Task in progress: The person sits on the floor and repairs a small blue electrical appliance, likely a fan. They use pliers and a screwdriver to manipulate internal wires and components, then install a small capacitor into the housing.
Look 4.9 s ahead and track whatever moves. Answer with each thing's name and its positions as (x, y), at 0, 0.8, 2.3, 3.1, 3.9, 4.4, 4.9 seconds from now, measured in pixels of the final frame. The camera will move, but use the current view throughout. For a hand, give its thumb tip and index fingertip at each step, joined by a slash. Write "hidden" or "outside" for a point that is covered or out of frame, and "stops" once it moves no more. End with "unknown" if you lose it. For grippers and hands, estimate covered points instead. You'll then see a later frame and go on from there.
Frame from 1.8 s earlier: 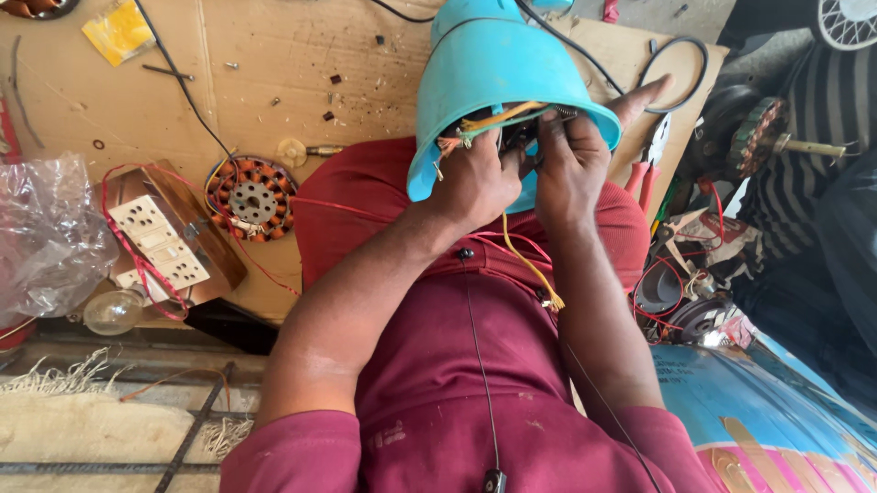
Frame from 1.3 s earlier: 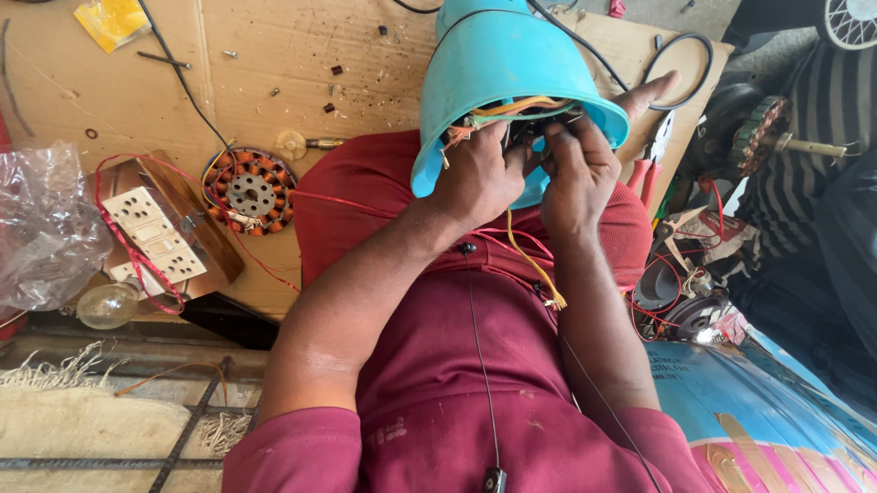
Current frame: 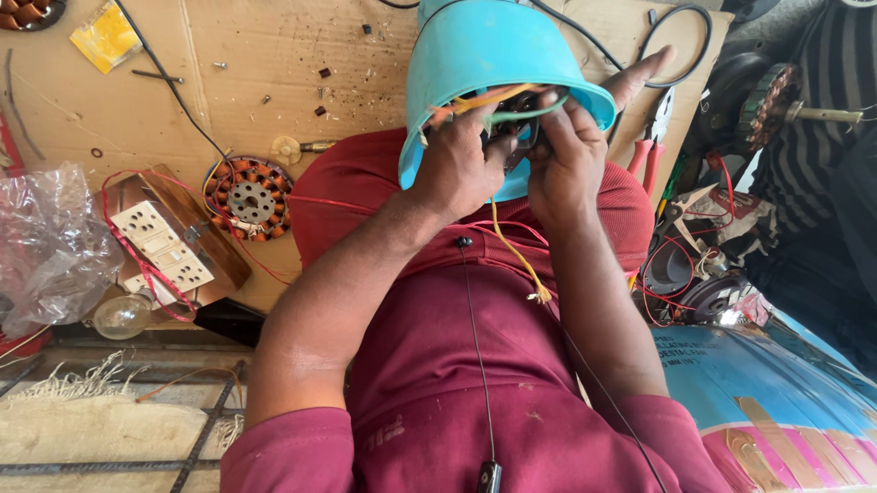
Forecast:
left hand: (516, 139)/(517, 83) (515, 147)/(525, 91) (519, 154)/(515, 97) (516, 135)/(506, 117) (515, 133)/(511, 116) (514, 132)/(511, 91) (511, 130)/(520, 68)
right hand: (547, 105)/(537, 95) (540, 100)/(543, 84) (548, 87)/(549, 79) (541, 89)/(548, 75) (544, 90)/(553, 72) (545, 89)/(537, 60) (544, 92)/(540, 64)

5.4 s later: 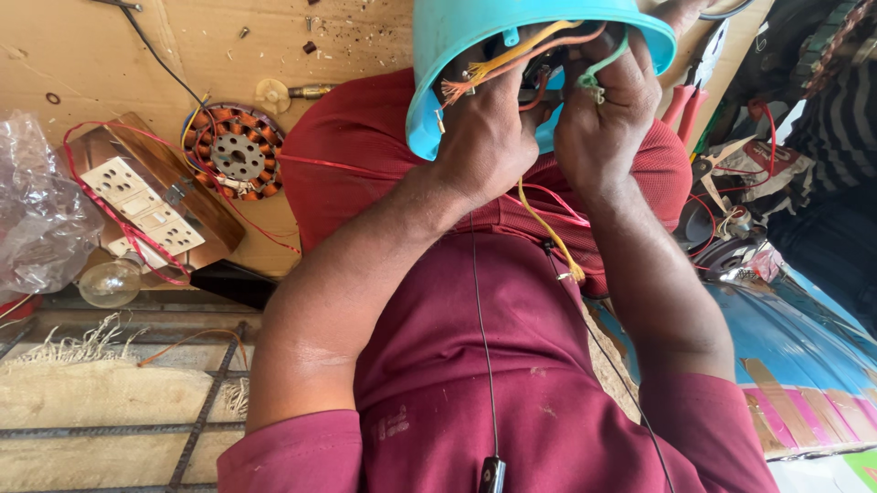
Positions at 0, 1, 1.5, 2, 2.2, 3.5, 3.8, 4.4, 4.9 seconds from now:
blue plastic fan housing with wires: (532, 37) (532, 34) (534, 35) (531, 36) (529, 33) (533, 14) (536, 11) (543, 2) (544, 2)
left hand: (545, 98)/(554, 16) (550, 102)/(550, 27) (539, 104)/(550, 27) (546, 106)/(541, 29) (542, 106)/(539, 33) (544, 111)/(555, 83) (551, 109)/(552, 89) (554, 109)/(561, 90) (551, 108)/(559, 90)
right hand: (574, 50)/(572, 27) (598, 69)/(607, 45) (589, 34)/(576, 40) (566, 40)/(565, 43) (590, 31)/(586, 24) (580, 19)/(574, 17) (594, 49)/(586, 36) (577, 36)/(569, 39) (596, 33)/(597, 24)

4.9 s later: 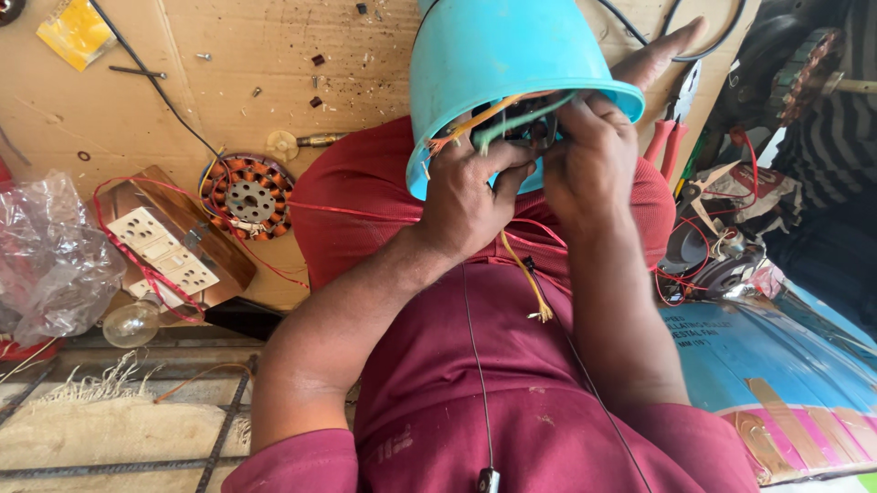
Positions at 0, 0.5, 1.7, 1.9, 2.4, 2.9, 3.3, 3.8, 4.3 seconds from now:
blue plastic fan housing with wires: (514, 79) (517, 80) (510, 86) (514, 84) (541, 67) (536, 62) (519, 88) (506, 96) (507, 99)
yellow-handled screwdriver: hidden hidden hidden hidden (570, 72) (724, 29) (642, 168) (593, 139) (600, 137)
left hand: (529, 168)/(534, 153) (528, 169)/(536, 156) (525, 170)/(533, 154) (528, 169)/(532, 150) (547, 143)/(523, 65) (539, 149)/(543, 73) (529, 154)/(540, 72) (524, 152)/(539, 74) (520, 161)/(539, 79)
right hand: (564, 100)/(563, 94) (563, 97)/(567, 80) (545, 98)/(544, 85) (596, 146)/(585, 134) (610, 73)/(606, 59) (702, 68)/(712, 46) (635, 176)/(643, 154) (593, 156)/(602, 126) (602, 150)/(604, 128)

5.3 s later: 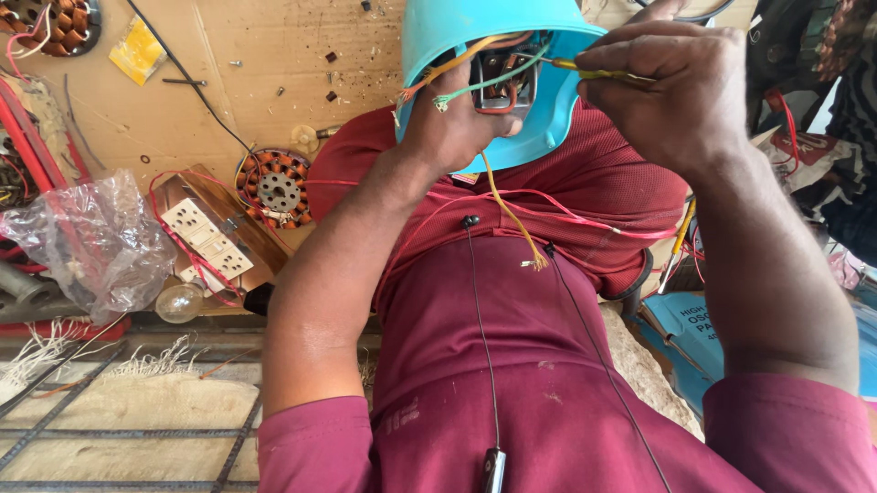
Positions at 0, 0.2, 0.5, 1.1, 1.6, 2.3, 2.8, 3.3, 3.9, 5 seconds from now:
blue plastic fan housing with wires: (493, 52) (491, 57) (488, 60) (495, 52) (513, 55) (506, 58) (489, 65) (494, 68) (506, 79) (511, 75)
yellow-handled screwdriver: (586, 70) (584, 71) (579, 73) (577, 77) (595, 102) (585, 92) (565, 88) (576, 96) (576, 117) (573, 110)
left hand: (521, 127)/(519, 42) (518, 129)/(521, 41) (516, 131)/(520, 39) (516, 132)/(522, 40) (530, 132)/(528, 43) (525, 135)/(521, 47) (519, 138)/(521, 50) (521, 118)/(513, 50) (546, 99)/(525, 71) (538, 110)/(522, 62)
right hand: (594, 85)/(591, 66) (594, 89)/(593, 63) (586, 94)/(584, 60) (576, 95)/(578, 59) (585, 119)/(597, 91) (582, 112)/(587, 82) (579, 107)/(564, 91) (581, 109)/(574, 83) (579, 135)/(579, 111) (584, 119)/(576, 98)

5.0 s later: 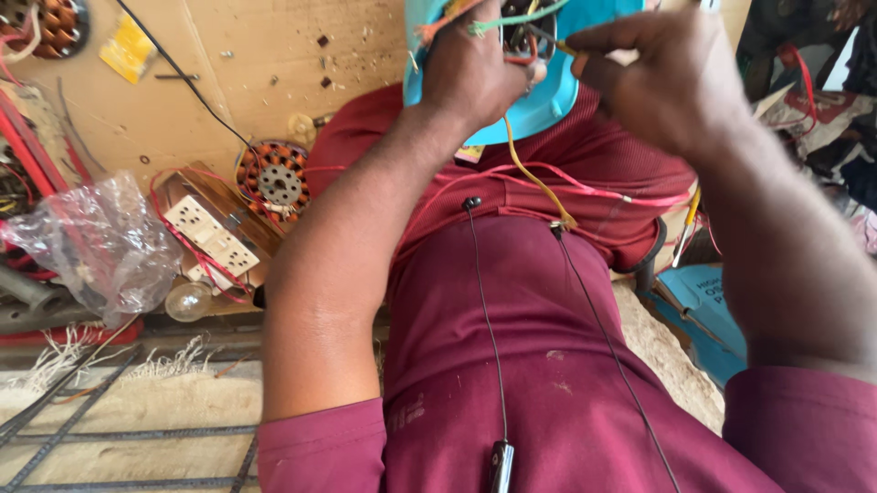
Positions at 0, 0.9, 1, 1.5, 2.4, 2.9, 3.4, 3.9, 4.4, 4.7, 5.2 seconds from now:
blue plastic fan housing with wires: (507, 30) (509, 3) (509, 0) outside outside outside outside stops
yellow-handled screwdriver: (573, 52) (577, 45) (593, 64) (536, 130) stops
left hand: (538, 65)/(518, 14) (537, 63)/outside (536, 68)/outside (540, 64)/outside (542, 75)/outside (522, 4)/outside outside outside outside (501, 9)/outside (500, 13)/outside
right hand: (586, 64)/(576, 42) (575, 56)/(565, 32) (601, 78)/(589, 55) (574, 49)/(577, 23) (539, 13)/outside (540, 13)/outside (535, 13)/outside (524, 5)/outside outside outside (525, 1)/outside

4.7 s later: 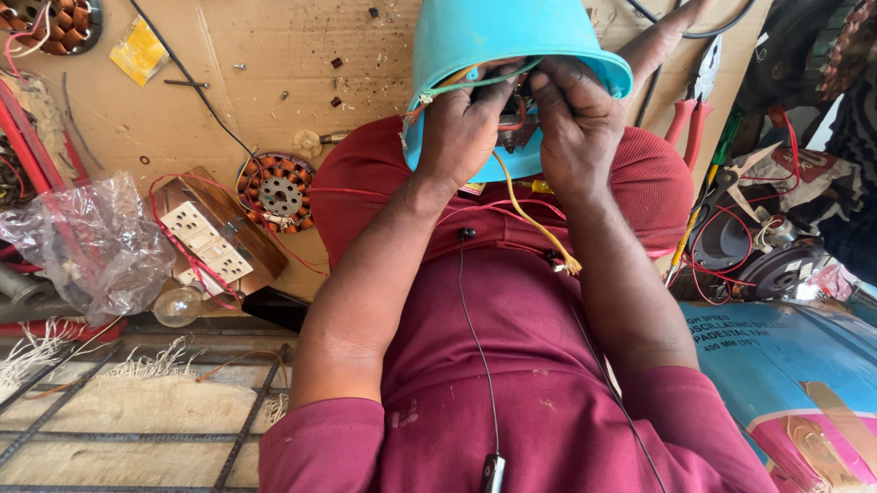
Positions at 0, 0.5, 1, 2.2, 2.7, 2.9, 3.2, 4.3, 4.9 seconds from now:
left hand: (511, 73)/(519, 56) (511, 78)/(517, 59) (504, 79)/(514, 68) (500, 63)/(501, 49) (502, 65)/(496, 49) (500, 64)/(498, 46) (500, 62)/(499, 45) (499, 63)/(499, 48) (499, 65)/(499, 55)
right hand: (520, 29)/(514, 15) (535, 71)/(530, 60) (533, 69)/(529, 67) (512, 82)/(505, 62) (517, 89)/(519, 68) (521, 86)/(520, 64) (516, 83)/(521, 62) (527, 87)/(518, 65) (519, 91)/(519, 66)

